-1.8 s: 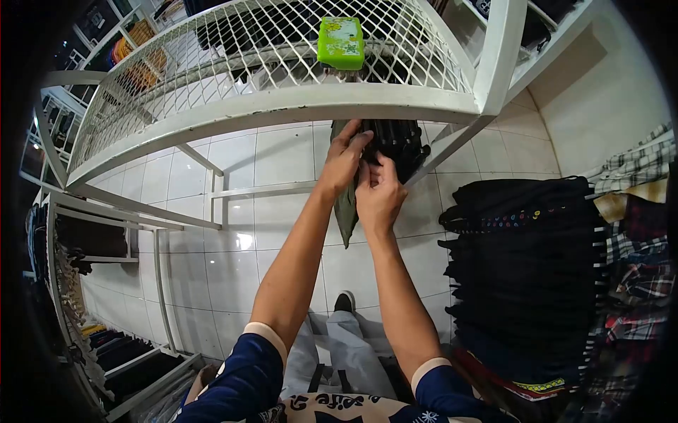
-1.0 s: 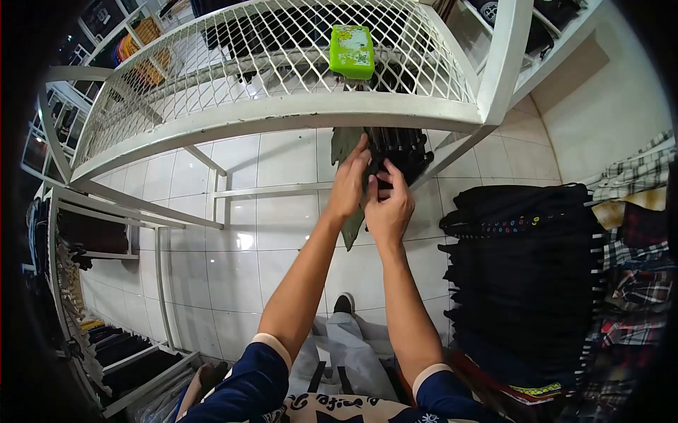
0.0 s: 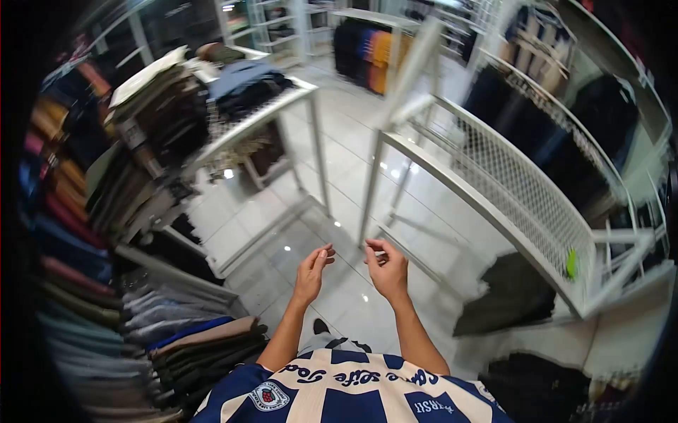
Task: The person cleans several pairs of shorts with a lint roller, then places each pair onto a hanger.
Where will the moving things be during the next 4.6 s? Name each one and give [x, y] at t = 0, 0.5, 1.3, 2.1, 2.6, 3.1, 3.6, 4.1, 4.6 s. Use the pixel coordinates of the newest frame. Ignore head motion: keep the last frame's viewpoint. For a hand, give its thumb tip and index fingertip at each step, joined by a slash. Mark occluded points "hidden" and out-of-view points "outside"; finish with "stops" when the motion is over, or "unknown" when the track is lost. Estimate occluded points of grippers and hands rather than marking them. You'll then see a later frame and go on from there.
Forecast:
olive green cargo shorts: [108, 172] [108, 172] [100, 175] [96, 175] [105, 194] [109, 199] [146, 200] [428, 199] [553, 201]
left hand: [323, 251]/[330, 246] [150, 199]/[153, 192] [118, 189]/[104, 183] [121, 194]/[106, 186] [88, 238]/[96, 216] [117, 237]/[115, 231] [143, 249]/[143, 239] [387, 210]/[382, 194] [521, 192]/[511, 166]
right hand: [367, 248]/[366, 242] [199, 193]/[198, 190] [113, 173]/[103, 168] [98, 155]/[94, 156] [121, 192]/[111, 191] [122, 190]/[127, 179] [181, 224]/[186, 205] [451, 257]/[459, 247] [556, 243]/[556, 243]

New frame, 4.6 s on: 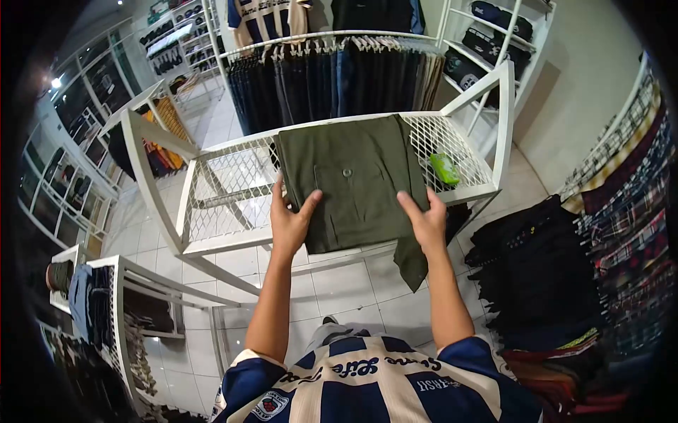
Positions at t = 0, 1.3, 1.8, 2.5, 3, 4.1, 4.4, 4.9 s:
olive green cargo shorts: [352, 184] [343, 170] [343, 170] [343, 170] [343, 170] [343, 170] [343, 170] [345, 179]
bright green lint roller: [444, 169] [344, 131] [292, 156] [384, 135] [354, 162] [410, 134] [405, 130] [402, 130]
left hand: [318, 193]/[289, 173] [322, 206]/[310, 180] [322, 208]/[310, 182] [322, 207]/[310, 181] [323, 207]/[311, 181] [325, 209]/[309, 179] [339, 230]/[323, 186] [316, 239]/[326, 208]
right hand: [402, 195]/[404, 188] [344, 145]/[345, 120] [298, 177]/[284, 158] [387, 151]/[389, 131] [358, 194]/[355, 169] [413, 149]/[415, 133] [405, 157]/[417, 140] [395, 182]/[393, 169]

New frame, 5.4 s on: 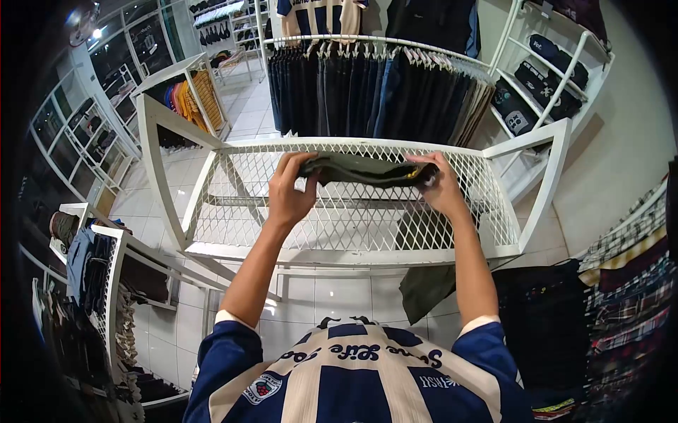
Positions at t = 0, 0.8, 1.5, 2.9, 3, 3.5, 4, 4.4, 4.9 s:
olive green cargo shorts: [364, 170] [373, 217] [368, 214] [368, 214] [368, 214] [368, 214] [370, 210] [345, 174] [382, 159]
bright green lint roller: [441, 190] [441, 190] [410, 182] [375, 188] [406, 198] [456, 199] [456, 208] stops
left hand: [314, 172]/[314, 153] [328, 171]/[320, 160] [326, 232]/[328, 204] unknown
right hand: [418, 183]/[409, 152] [418, 191]/[428, 180] [412, 197]/[418, 176] [376, 209]/[380, 182] [403, 216]/[410, 192] [431, 207]/[453, 192] [410, 210]/[425, 195] [377, 155]/[399, 137] [399, 113]/[404, 117]

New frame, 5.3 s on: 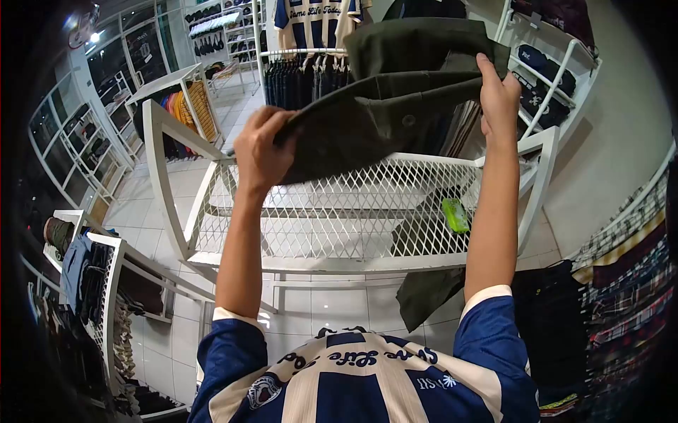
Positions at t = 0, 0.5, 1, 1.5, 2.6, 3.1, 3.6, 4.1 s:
olive green cargo shorts: [387, 100] [333, 200] stops
bright green lint roller: [456, 216] [453, 209] [329, 205] [360, 191] [406, 170] [282, 223] [247, 203] [284, 203]
left hand: [296, 130]/[296, 115] [309, 259]/[300, 233] [310, 234]/[298, 211] [310, 232]/[300, 211] [309, 232]/[299, 210] [264, 231]/[258, 210] [262, 240]/[255, 221] [261, 238]/[254, 219]
right hand: [481, 54]/[477, 59] [450, 220]/[465, 209] [328, 226]/[328, 194] [363, 209]/[362, 186] [403, 183]/[411, 166] [284, 244]/[283, 216] [260, 218]/[255, 198] [291, 223]/[291, 204]

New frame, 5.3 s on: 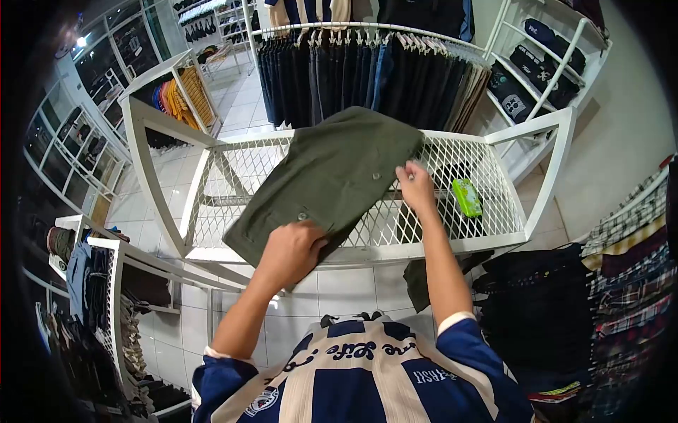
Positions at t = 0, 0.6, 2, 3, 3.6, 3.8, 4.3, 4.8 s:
olive green cargo shorts: [326, 185] [311, 195] [339, 206] stops
bright green lint roller: [466, 198] [466, 198] [377, 166] [304, 155] [278, 122] [307, 168] [393, 149] [466, 184]
left hand: [322, 245]/[323, 234] [231, 182]/[231, 179] [343, 247]/[326, 217] [294, 230]/[285, 211] [297, 233]/[289, 213] stops
right hand: [395, 170]/[401, 171] [390, 189]/[399, 173] [379, 180]/[380, 154] [316, 170]/[307, 153] [285, 134]/[280, 117] [320, 189]/[308, 171] [399, 166]/[395, 148] [462, 195]/[465, 177]

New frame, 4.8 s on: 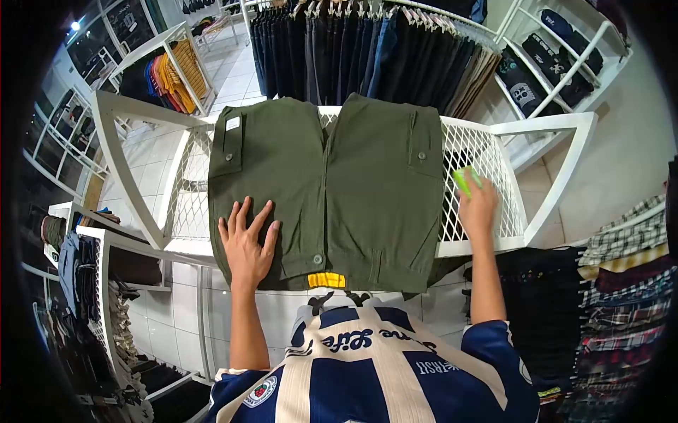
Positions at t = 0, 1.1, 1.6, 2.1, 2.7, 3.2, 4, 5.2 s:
olive green cargo shorts: [326, 192] [326, 188] [325, 195] [329, 188] [360, 184] [347, 169] stops
bright green lint roller: [466, 181] [253, 261] [314, 260] [487, 220] [489, 229] [489, 229] [489, 229] hidden
left hand: [274, 228]/[268, 207] [220, 255]/[216, 252] [221, 257]/[216, 252] [240, 254]/[229, 240] [267, 248]/[257, 240] [246, 300]/[245, 290] [188, 385]/[191, 381] [130, 292]/[131, 298]
right hand: [461, 191]/[466, 172] [261, 279]/[246, 259] [318, 277]/[310, 251] [482, 224]/[497, 212] [454, 256]/[451, 259] [422, 299]/[434, 297] [185, 362]/[186, 357] [126, 282]/[127, 281]

